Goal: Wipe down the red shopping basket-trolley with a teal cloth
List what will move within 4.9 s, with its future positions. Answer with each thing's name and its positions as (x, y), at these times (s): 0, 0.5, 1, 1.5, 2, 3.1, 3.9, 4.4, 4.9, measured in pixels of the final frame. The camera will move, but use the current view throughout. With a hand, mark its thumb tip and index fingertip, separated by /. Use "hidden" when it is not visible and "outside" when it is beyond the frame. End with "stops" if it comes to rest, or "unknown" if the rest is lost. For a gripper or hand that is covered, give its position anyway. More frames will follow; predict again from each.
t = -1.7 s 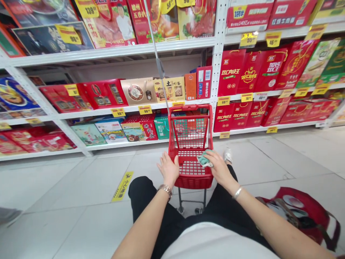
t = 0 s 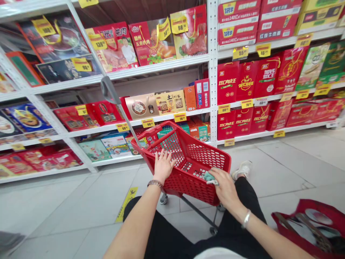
red shopping basket-trolley: (186, 164) (188, 165) (191, 168) (193, 165) (189, 166) (184, 165) (187, 161) (181, 160) (175, 160)
teal cloth: (211, 178) (211, 173) (223, 159) (160, 162) (211, 163) hidden (199, 152) (210, 146) (183, 158)
left hand: (176, 160)/(173, 154) (185, 160)/(175, 158) (130, 151)/(129, 147) (146, 154)/(146, 146) unknown
right hand: (218, 183)/(208, 172) (219, 178)/(207, 168) (225, 161)/(218, 156) (165, 167)/(155, 153) (223, 169)/(209, 159) unknown

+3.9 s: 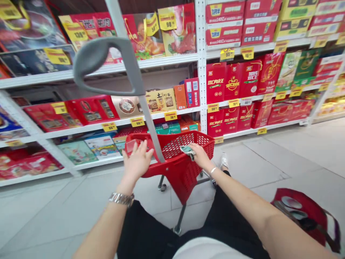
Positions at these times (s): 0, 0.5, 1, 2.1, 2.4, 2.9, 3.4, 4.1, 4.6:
red shopping basket-trolley: (175, 160) (168, 159) (162, 159) (153, 151) (156, 155) (157, 154) (160, 154) (175, 147) (171, 143)
teal cloth: (188, 150) (197, 144) (170, 157) (185, 143) (193, 136) (190, 132) (170, 154) (191, 139) (164, 161)
left hand: (150, 150)/(146, 141) (138, 136)/(131, 125) (135, 147)/(136, 142) (162, 148)/(159, 137) (127, 151)/(119, 151) (127, 160)/(120, 162) (131, 161)/(124, 165) (152, 159)/(145, 155) (156, 158)/(154, 151)
right hand: (191, 154)/(184, 149) (197, 148)/(192, 140) (181, 161)/(166, 150) (191, 145)/(181, 140) (197, 137)/(189, 133) (193, 135)/(186, 131) (170, 161)/(160, 155) (195, 143)/(188, 138) (174, 165)/(161, 158)

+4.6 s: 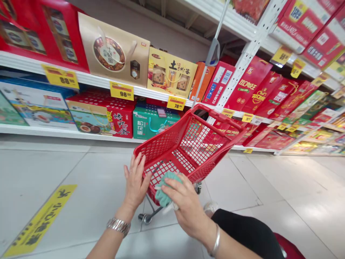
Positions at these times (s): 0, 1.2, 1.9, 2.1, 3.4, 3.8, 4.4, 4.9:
red shopping basket-trolley: (181, 155) (177, 156) (182, 154) (185, 153) (190, 173) (180, 168) (178, 174) (184, 171)
teal cloth: (168, 189) (196, 173) (146, 179) (158, 183) (205, 231) (217, 196) (215, 172) (116, 198)
left hand: (148, 171)/(145, 155) (133, 158)/(135, 149) unknown
right hand: (182, 200)/(164, 185) (203, 185)/(194, 168) (153, 187)/(143, 172) (161, 195)/(153, 180) (214, 254)/(203, 234) (231, 207)/(215, 193) (224, 177)/(213, 167) (131, 197)/(118, 179)

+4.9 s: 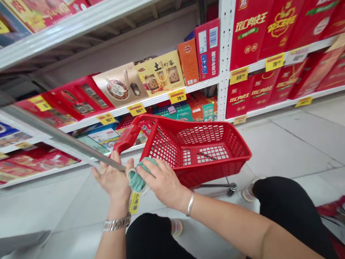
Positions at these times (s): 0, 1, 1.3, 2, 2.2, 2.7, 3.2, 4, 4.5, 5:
red shopping basket-trolley: (189, 153) (192, 147) (188, 147) (183, 150) (184, 147) (176, 149) (184, 146) (184, 144) (178, 141) (170, 142)
teal cloth: (139, 177) (174, 158) (173, 159) (198, 146) (154, 171) (216, 140) (181, 148) (177, 150) (192, 145) (164, 99)
left hand: (127, 158)/(116, 151) (146, 151)/(135, 147) (141, 154)/(130, 150) (139, 155)/(128, 151) (138, 156)/(127, 152) (137, 157)/(127, 154) (142, 157)/(127, 156) (133, 158)/(128, 140) (140, 138)/(137, 130) (154, 135)/(148, 126)
right hand: (148, 176)/(137, 167) (182, 162)/(171, 154) (178, 162)/(169, 157) (209, 150)/(196, 142) (157, 178)/(144, 175) (227, 143)/(214, 135) (191, 152)/(177, 142) (190, 154)/(174, 142) (204, 149)/(189, 136) (181, 115)/(164, 83)

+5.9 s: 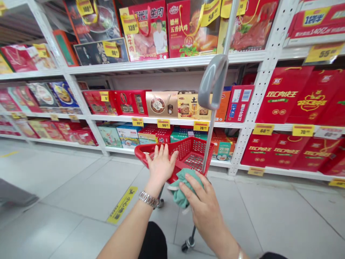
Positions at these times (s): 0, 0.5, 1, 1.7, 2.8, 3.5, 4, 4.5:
red shopping basket-trolley: (181, 160) (184, 167) (192, 161) (183, 166) (176, 164) (180, 165) (188, 162) (190, 166)
teal cloth: (185, 187) (225, 183) (168, 180) (225, 162) (208, 173) (221, 177) (178, 188) (231, 172)
left hand: (175, 151)/(166, 144) (170, 152)/(165, 137) (167, 156)/(162, 145) (171, 162)/(165, 149) (157, 167)/(153, 153) (166, 171)/(162, 154) (168, 176)/(168, 155) (183, 177)/(180, 159)
right hand: (196, 198)/(178, 185) (238, 197)/(224, 175) (179, 187)/(163, 174) (233, 171)/(224, 155) (223, 183)/(209, 164) (236, 186)/(217, 171) (188, 195)/(170, 183) (248, 185)/(229, 162)

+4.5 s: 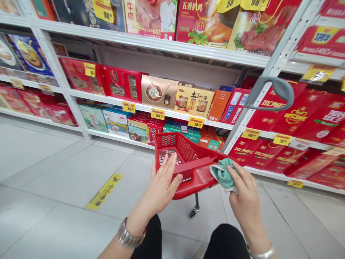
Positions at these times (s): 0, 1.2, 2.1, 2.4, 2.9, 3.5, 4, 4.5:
red shopping basket-trolley: (186, 164) (191, 168) (197, 175) (200, 178) (205, 180) (211, 179) (207, 181) (213, 180)
teal cloth: (225, 174) (242, 172) (222, 203) (230, 198) (246, 194) (174, 196) (257, 195) (213, 200)
left hand: (178, 175)/(176, 155) (208, 180)/(205, 165) unknown
right hand: (238, 187)/(226, 165) (250, 182)/(240, 163) (229, 215)/(215, 196) (237, 209)/(225, 191) (251, 200)/(239, 187) (171, 205)/(164, 200) (263, 204)/(250, 190) (216, 208)/(207, 194)

